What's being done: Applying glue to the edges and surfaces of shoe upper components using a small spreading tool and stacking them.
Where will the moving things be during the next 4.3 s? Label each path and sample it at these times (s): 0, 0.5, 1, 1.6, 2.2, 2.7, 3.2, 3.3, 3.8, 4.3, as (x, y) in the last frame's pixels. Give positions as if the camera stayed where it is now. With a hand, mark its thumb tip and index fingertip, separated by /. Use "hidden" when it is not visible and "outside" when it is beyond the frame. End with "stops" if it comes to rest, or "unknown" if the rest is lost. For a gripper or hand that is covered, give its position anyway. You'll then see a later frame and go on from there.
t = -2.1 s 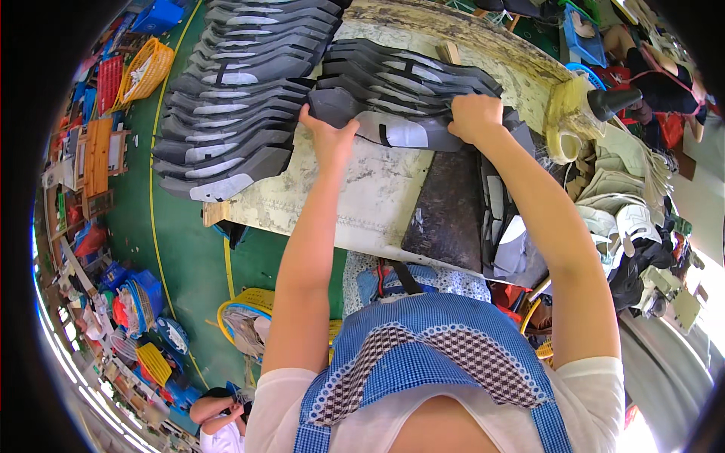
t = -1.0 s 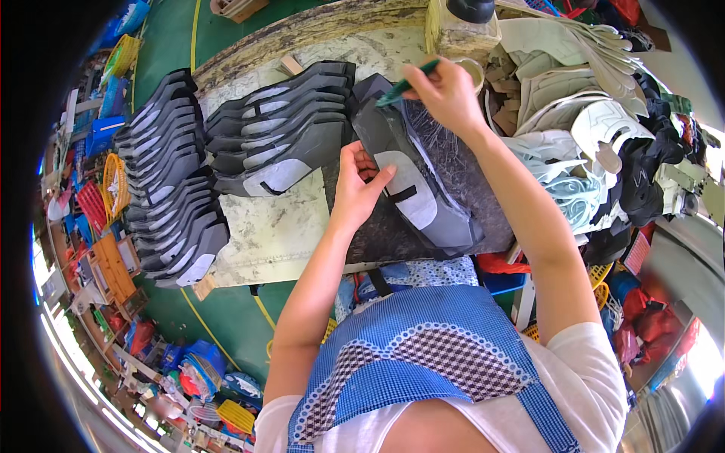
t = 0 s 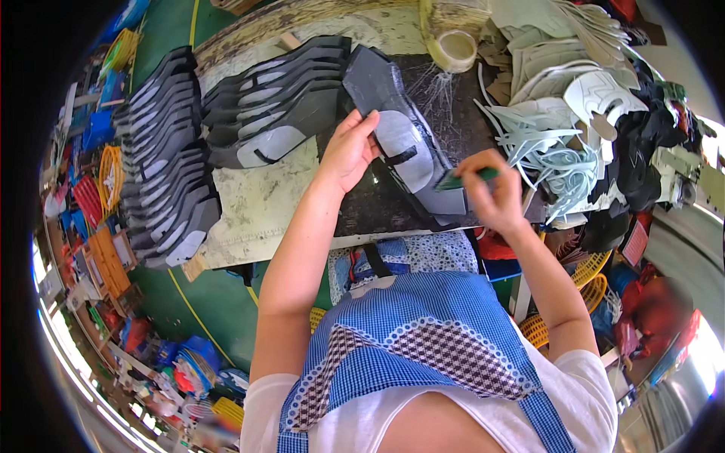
green glue brush: (464, 179) (377, 162) (434, 92) (479, 45) (409, 61) (472, 173) (464, 130) (440, 126) (334, 119) (427, 41)
gray shoe upper piece: (402, 147) (269, 218) (280, 150) (270, 155) stops
gray shoe upper piece: hidden (368, 113) (368, 113) (368, 113) (402, 133) (399, 126) (378, 143) (373, 149) (267, 181) (274, 168)
left hand: (377, 111)/(388, 108) (237, 211)/(243, 186) (256, 157)/(228, 164) (355, 129)/(343, 116) (393, 131)/(373, 114) (387, 122)/(379, 100) (369, 117)/(381, 109) (351, 134)/(363, 119) (250, 193)/(238, 195) (248, 188)/(228, 192)
right hand: (468, 171)/(464, 161) (355, 189)/(359, 163) (337, 106)/(338, 94) (477, 35)/(486, 44) (415, 53)/(419, 68) (474, 154)/(476, 161) (460, 137)/(444, 128) (444, 137)/(439, 131) (330, 137)/(346, 123) (429, 25)/(435, 28)

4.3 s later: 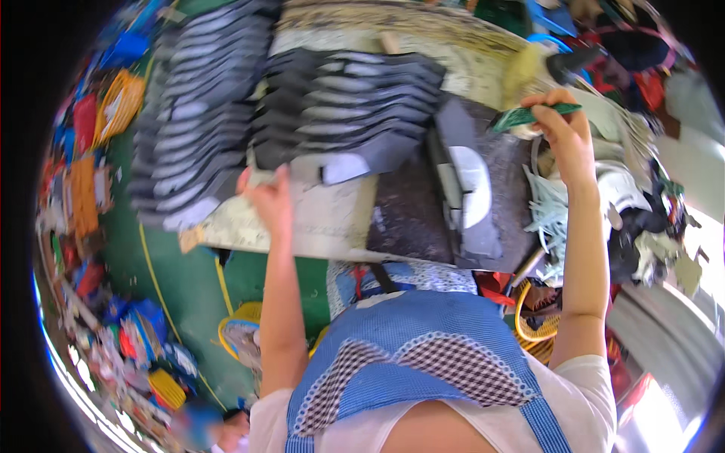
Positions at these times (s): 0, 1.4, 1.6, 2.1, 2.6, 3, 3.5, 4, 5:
green glue brush: (530, 114) (516, 223) (491, 199) (502, 220) (543, 166) (567, 130) (503, 165) (512, 220) (454, 190)
gray shoe upper piece: (470, 183) (466, 185) (467, 185) (362, 231) (325, 176) stops
gray shoe upper piece: hidden hidden hidden (464, 205) (464, 205) (464, 205) (460, 195) (464, 196) (385, 241)
left hand: (283, 170)/(258, 167) (457, 166)/(455, 156) (451, 154)/(455, 154) (328, 211)/(342, 185) (298, 174)/(269, 176) (278, 192)/(252, 189) (448, 180)/(425, 158) (449, 179)/(438, 172) (350, 211)/(364, 189)
right hand: (540, 104)/(539, 107) (519, 208)/(518, 214) (499, 204)/(501, 199) (480, 220)/(467, 207) (397, 150)/(404, 145) (581, 121)/(575, 127) (512, 144)/(507, 157) (512, 213)/(516, 216) (488, 211)/(479, 194)

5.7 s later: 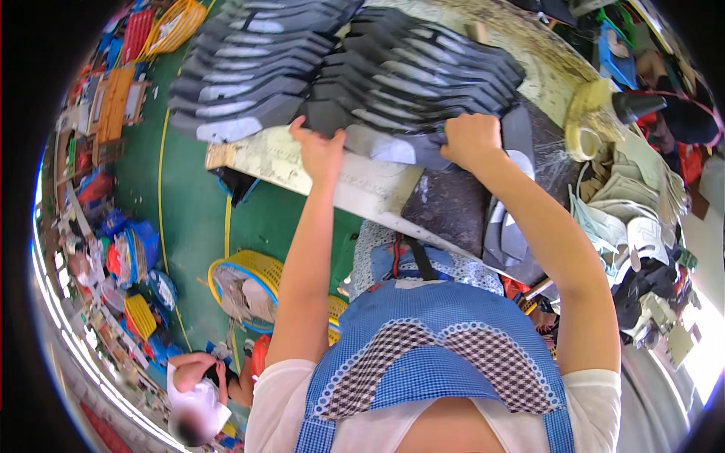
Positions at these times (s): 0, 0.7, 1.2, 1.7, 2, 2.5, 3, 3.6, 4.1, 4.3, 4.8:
green glue brush: (525, 156) (603, 153) (530, 172) (550, 230) (545, 222) (521, 221) (578, 196) (618, 176) (580, 168) (548, 134) (534, 211)
gray shoe upper piece: (515, 181) (531, 186) (522, 188) (536, 192) (527, 187) (398, 215) (374, 164) (372, 153) stops
left hand: (342, 130)/(307, 118) (500, 171)/(483, 142) (492, 174)/(482, 152) (505, 165)/(505, 156) (502, 153)/(505, 152) (345, 177)/(365, 149) (340, 146)/(305, 137) (423, 181)/(416, 165) (489, 180)/(475, 150) (495, 172)/(487, 143) (501, 169)/(497, 153)
right hand: (449, 146)/(462, 138) (612, 149)/(600, 157) (546, 161)/(544, 170) (550, 220)/(550, 225) (546, 217)/(546, 214) (509, 223)/(494, 207) (440, 151)/(456, 141) (634, 177)/(624, 181) (597, 160)/(585, 174) (558, 129)/(552, 137) (544, 212)/(539, 214)

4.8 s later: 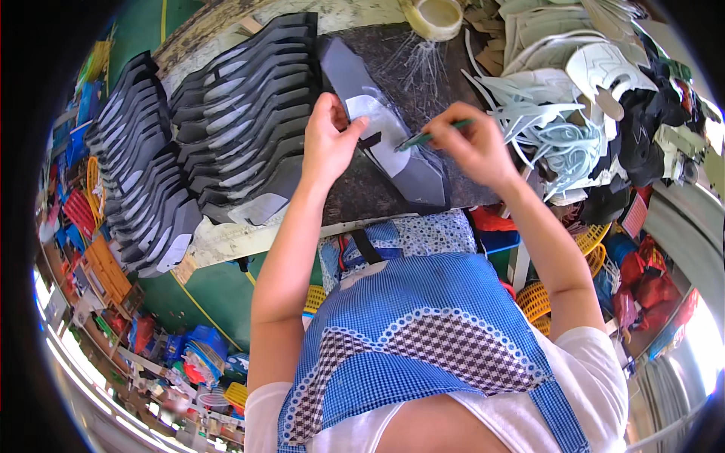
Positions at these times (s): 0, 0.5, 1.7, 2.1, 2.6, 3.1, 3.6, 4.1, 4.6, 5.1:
green glue brush: (428, 136) (422, 152) hidden (458, 31) (484, 22) (386, 68) (452, 117) (430, 148) (428, 139) hidden
gray shoe upper piece: (379, 134) (380, 132) (264, 214) stops
gray shoe upper piece: hidden hidden (360, 135) (360, 135) (395, 130) (395, 134) (392, 129) (393, 129) (304, 243) (272, 224)
left hand: (367, 119)/(352, 108) (351, 101)/(364, 96) (249, 214)/(227, 225) (227, 241)/(226, 239) (381, 124)/(385, 114) (388, 136)/(353, 120) (387, 132)/(368, 121) (359, 106)/(370, 104) (269, 238)/(272, 209) (246, 231)/(229, 245)
right hand: (439, 129)/(440, 132) (422, 153)/(424, 146) (316, 165)/(331, 152) (472, 9)/(469, 20) (509, 2)/(502, 18) (383, 50)/(401, 58) (455, 112)/(460, 114) (429, 155)/(427, 145) (402, 164)/(398, 143) (315, 180)/(326, 169)

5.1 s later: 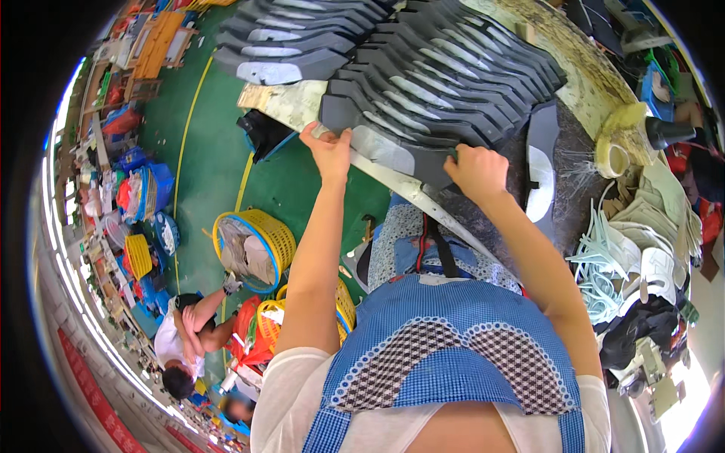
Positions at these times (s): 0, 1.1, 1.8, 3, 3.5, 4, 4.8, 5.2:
green glue brush: hidden (581, 124) (573, 223) hidden (555, 116) (570, 115) (626, 168) (625, 167)
gray shoe upper piece: (439, 59) (439, 59) (439, 59) (439, 59) (449, 53) (470, 54) stops
gray shoe upper piece: (431, 72) (431, 72) (431, 72) (431, 72) (441, 67) (460, 66) stops
gray shoe upper piece: (421, 85) (421, 85) (421, 85) (421, 85) (431, 82) (449, 75) stops
gray shoe upper piece: (412, 96) (412, 96) (412, 96) (412, 96) (420, 97) (440, 83) stops
gray shoe upper piece: (404, 108) (404, 108) (404, 108) (404, 108) (409, 112) (430, 95) stops
gray shoe upper piece: (397, 119) (397, 119) (397, 119) (397, 119) (401, 124) (421, 104) stops
gray shoe upper piece: (390, 129) (390, 129) (390, 129) (390, 129) (393, 136) (414, 112) stops
gray shoe upper piece: (383, 149) (380, 155) (380, 155) (380, 155) (384, 148) (407, 121) (408, 128) (408, 128)
gray shoe upper piece: (540, 181) (532, 186) (528, 184) (378, 169) (374, 174) (398, 152) (381, 148) (381, 148)
nested bunch of gray shoe uppers: (467, 32) (467, 32) (467, 32) (467, 32) (475, 34) (500, 34) stops
left hand: (345, 131)/(315, 124) (522, 179)/(516, 171) (513, 168)/(516, 167) (358, 164)/(359, 171) (358, 174)/(361, 165) (384, 151)/(381, 138) (323, 176)/(330, 173) (291, 197)/(298, 195)
right hand: (452, 159)/(464, 162) (583, 118)/(580, 128) (573, 217)/(572, 223) (442, 190)/(460, 187) (551, 85)/(552, 95) (578, 85)/(577, 93) (623, 160)/(620, 168) (674, 198)/(663, 203)

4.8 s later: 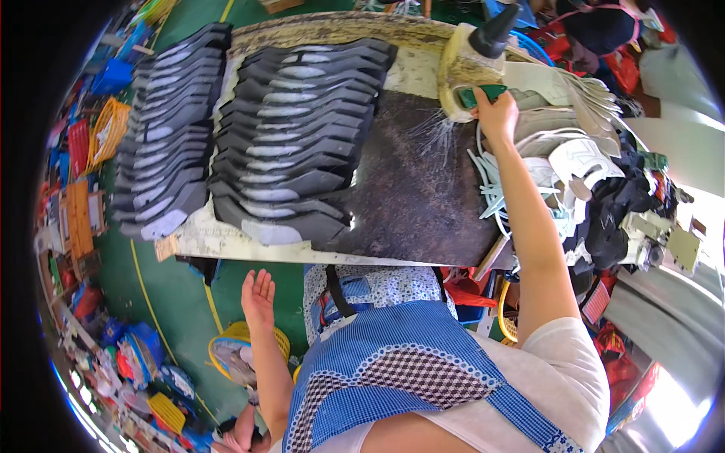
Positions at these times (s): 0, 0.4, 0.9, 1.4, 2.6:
black cone-shaped glue pot cap: (494, 33) (494, 33) (493, 35) (516, 44) (464, 99)
left hand: (246, 279)/(252, 271) (238, 306)/(244, 301) (257, 298)/(258, 293) (228, 242)/(216, 238) (228, 226)/(220, 232)
right hand: (476, 89)/(480, 98) (546, 83)/(542, 96) (495, 15)/(506, 29) (528, 32)/(530, 41) (461, 99)/(477, 94)

